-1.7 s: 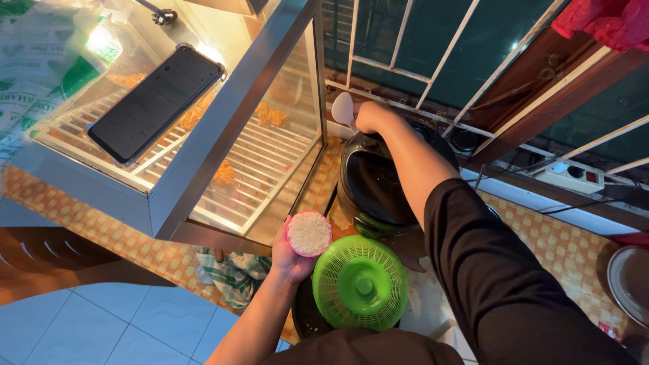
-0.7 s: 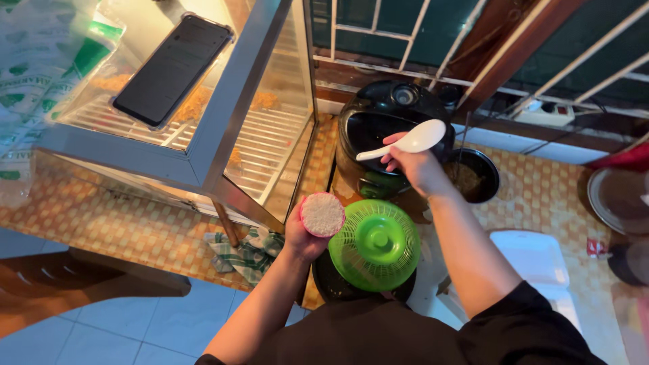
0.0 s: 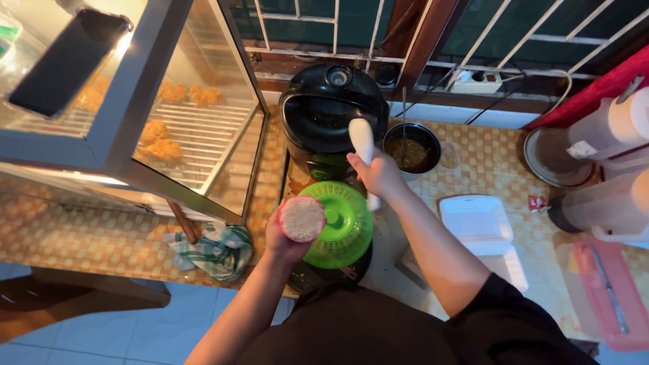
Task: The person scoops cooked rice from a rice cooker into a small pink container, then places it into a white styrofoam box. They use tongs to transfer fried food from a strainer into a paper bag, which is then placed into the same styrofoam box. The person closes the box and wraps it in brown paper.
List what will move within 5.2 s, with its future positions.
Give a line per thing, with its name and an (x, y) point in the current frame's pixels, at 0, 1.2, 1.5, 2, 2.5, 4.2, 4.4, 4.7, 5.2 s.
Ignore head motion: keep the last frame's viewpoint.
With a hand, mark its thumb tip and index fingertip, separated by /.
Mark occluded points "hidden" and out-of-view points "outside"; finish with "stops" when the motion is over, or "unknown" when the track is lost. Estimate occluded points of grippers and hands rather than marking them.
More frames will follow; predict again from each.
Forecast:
white rice paddle: (365, 154) (352, 108) stops
small pink cup: (301, 219) (454, 283) (531, 275) (496, 266) (526, 256) hidden hidden hidden hidden
molded portion of white rice: (301, 218) (447, 280) (519, 270) (498, 263) (479, 258) stops
left hand: (284, 199)/(308, 197) (410, 249)/(404, 236) (445, 262)/(451, 269) (459, 263)/(467, 269) (435, 273)/(449, 274) (254, 254)/(273, 245) (262, 256)/(280, 246) (263, 280)/(276, 268) (221, 343)/(239, 326)
right hand: (352, 162)/(358, 163) (479, 265)/(440, 264) (560, 272)/(533, 258) (488, 281)/(491, 256) (528, 259)/(532, 240) unknown

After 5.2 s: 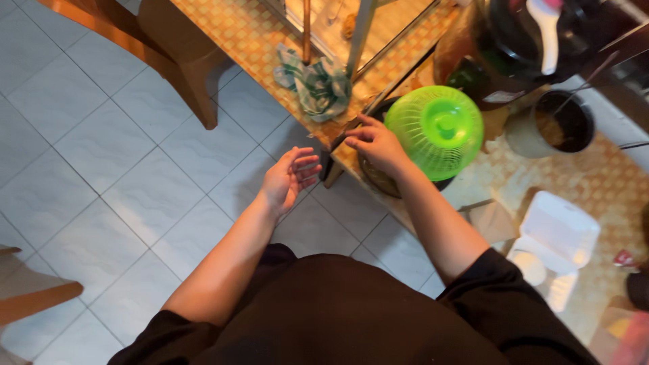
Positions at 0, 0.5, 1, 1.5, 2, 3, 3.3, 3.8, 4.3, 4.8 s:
green plastic food cover: (436, 132) (436, 132) (436, 132) (436, 132) (436, 132) (436, 132) (436, 132) (433, 132) (509, 189) (606, 242)
metal tongs: hidden hidden hidden (307, 38) (318, 52) (399, 198) (440, 126) (431, 93) (528, 155) outside
metal strainer with wooden handle: hidden hidden hidden hidden (321, 24) (327, 124) (346, 128) (374, 130) (410, 135) (412, 138)
flat golden fried food: hidden hidden hidden hidden hidden (325, 117) (344, 118) (372, 123) (405, 127) (408, 128)
left hand: (293, 149)/(310, 150) (249, 111)/(266, 115) (250, 84)/(265, 85) (316, 49)/(310, 47) (303, 57)/(302, 60) (258, 221)/(263, 216) (264, 224)/(270, 215) (265, 180)/(273, 176) (323, 188)/(325, 184) (359, 196)/(356, 185)
right hand: (349, 138)/(354, 137) (315, 25)/(320, 12) (330, 19)/(341, 23) (331, 70)/(328, 69) (333, 94)/(325, 87) (401, 216)/(394, 205) (417, 157)/(435, 155) (432, 126)/(452, 118) (521, 190)/(547, 182) (637, 240)/outside

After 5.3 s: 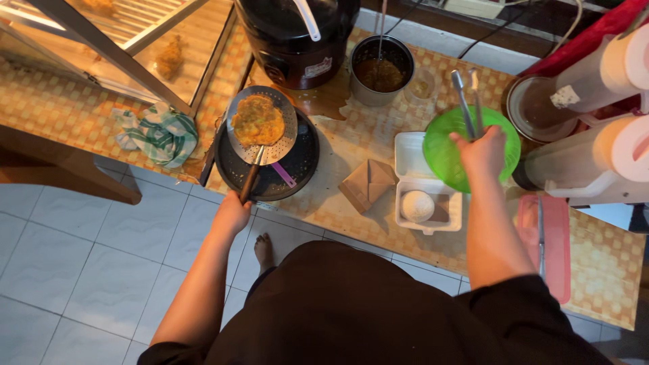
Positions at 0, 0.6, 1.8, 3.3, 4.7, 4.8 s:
metal tongs: (469, 104) (382, 152) (429, 166) (436, 173) stops
brown paper bag: (368, 186) (368, 186) (348, 179) (254, 159) (340, 190) (344, 196)
left hand: (251, 203)/(239, 199) (309, 199)/(314, 184) (335, 177)/(325, 173) (253, 162)/(239, 157) (312, 194)/(326, 184) (317, 198)/(331, 188)
right hand: (451, 140)/(482, 135) (375, 177)/(394, 176) (430, 178)/(450, 170) (276, 175)/(283, 169) (325, 203)/(328, 198) (332, 210)/(334, 205)

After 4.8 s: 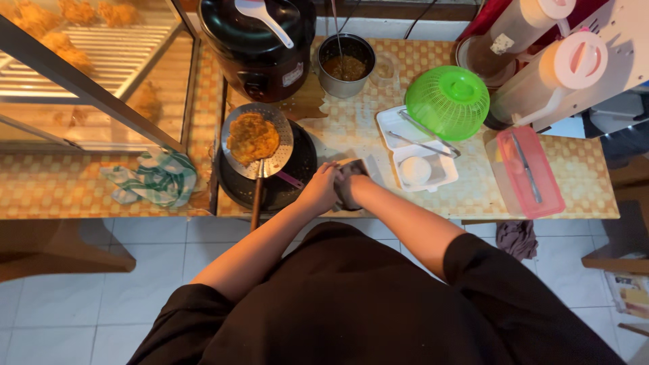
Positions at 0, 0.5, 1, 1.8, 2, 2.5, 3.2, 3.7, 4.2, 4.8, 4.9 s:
metal tongs: (423, 137) (417, 135) (418, 132) (274, 123) (278, 136) (277, 139) (290, 133) (281, 122) (245, 170) (297, 141) (280, 150)
flat golden fried food: (251, 137) (251, 137) (251, 137) (251, 137) (254, 146) (247, 145) (265, 140) (233, 128) (242, 173) (222, 180) (217, 188)
brown paper bag: (351, 180) (346, 168) (330, 178) (208, 204) (213, 202) (216, 196) (227, 184) (233, 168) (243, 158) (213, 183) (207, 190)
left hand: (328, 188)/(338, 176) (327, 180)/(328, 158) (312, 197)/(305, 173) (202, 227)/(181, 211) (206, 222)/(187, 204) (208, 216)/(191, 198) (212, 204)/(201, 189) (222, 183)/(206, 165) (230, 185)/(215, 161) (199, 205)/(180, 184) (191, 213)/(173, 192)
right hand: (343, 196)/(343, 192) (432, 155)/(434, 143) (430, 153)/(438, 143) (287, 135)/(296, 118) (293, 139)/(303, 124) (294, 141)/(299, 135) (308, 137)/(314, 130) (308, 130)/(312, 119) (266, 169)/(271, 156) (304, 154)/(317, 131) (297, 163)/(307, 140)

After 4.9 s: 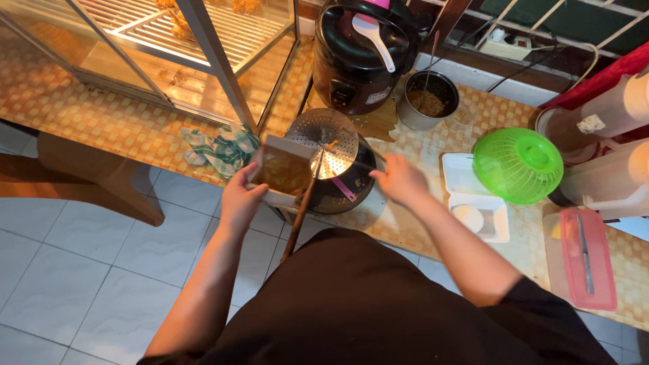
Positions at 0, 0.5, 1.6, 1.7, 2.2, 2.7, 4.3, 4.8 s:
metal tongs: (357, 157) (332, 171) (332, 172) (332, 171) (303, 173) (305, 184) hidden hidden
metal strainer with wooden handle: (323, 143) (323, 143) (323, 143) (323, 143) (325, 143) (306, 143) (163, 67) (186, 78)
flat golden fried food: (283, 173) (274, 199) (277, 199) (281, 199) (260, 224) (229, 245) (169, 232) (253, 230)
brown paper bag: (284, 171) (275, 196) (280, 197) (284, 197) (263, 223) (220, 249) (144, 232) (242, 233)
left hand: (266, 186)/(256, 164) (258, 214)/(249, 192) (265, 216)/(255, 197) (267, 217)/(256, 199) (252, 248)/(237, 232) (198, 273)/(191, 251) (127, 260)/(117, 243) (216, 245)/(219, 220)
right hand: (371, 173)/(385, 156) (345, 187)/(358, 168) (350, 193)/(355, 175) (348, 194)/(356, 181) (309, 202)/(321, 202) (310, 208)/(323, 203) (178, 136)/(193, 129) (266, 228)/(271, 217)

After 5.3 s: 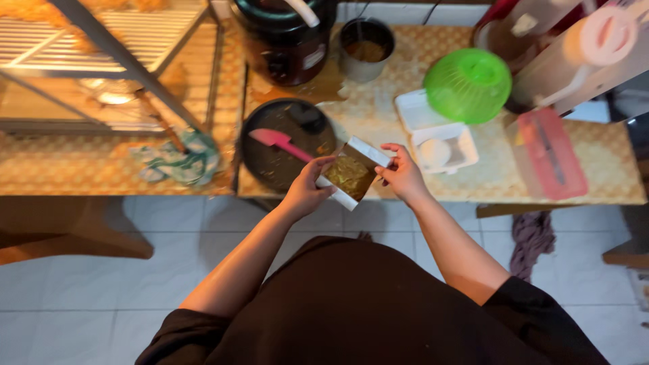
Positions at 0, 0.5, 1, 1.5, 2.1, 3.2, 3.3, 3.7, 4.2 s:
flat golden fried food: (350, 173) (383, 150) hidden hidden hidden hidden hidden hidden hidden
brown paper bag: (352, 173) (384, 149) (390, 146) (396, 140) (398, 139) (401, 153) (400, 153) (394, 160) (393, 156)
left hand: (334, 189)/(333, 158) (366, 178)/(354, 147) (378, 162)/(384, 141) (385, 156)/(389, 148) (392, 157)/(391, 150) (396, 161)/(397, 144) (396, 159)/(397, 146) (388, 162)/(388, 149) (381, 158)/(386, 146)
right hand: (378, 169)/(382, 149) (407, 152)/(410, 131) (400, 165)/(402, 146) (409, 160)/(411, 144) (415, 154)/(414, 147) (413, 157)/(407, 144) (413, 156)/(412, 146) (405, 163)/(400, 149) (399, 164)/(397, 147)

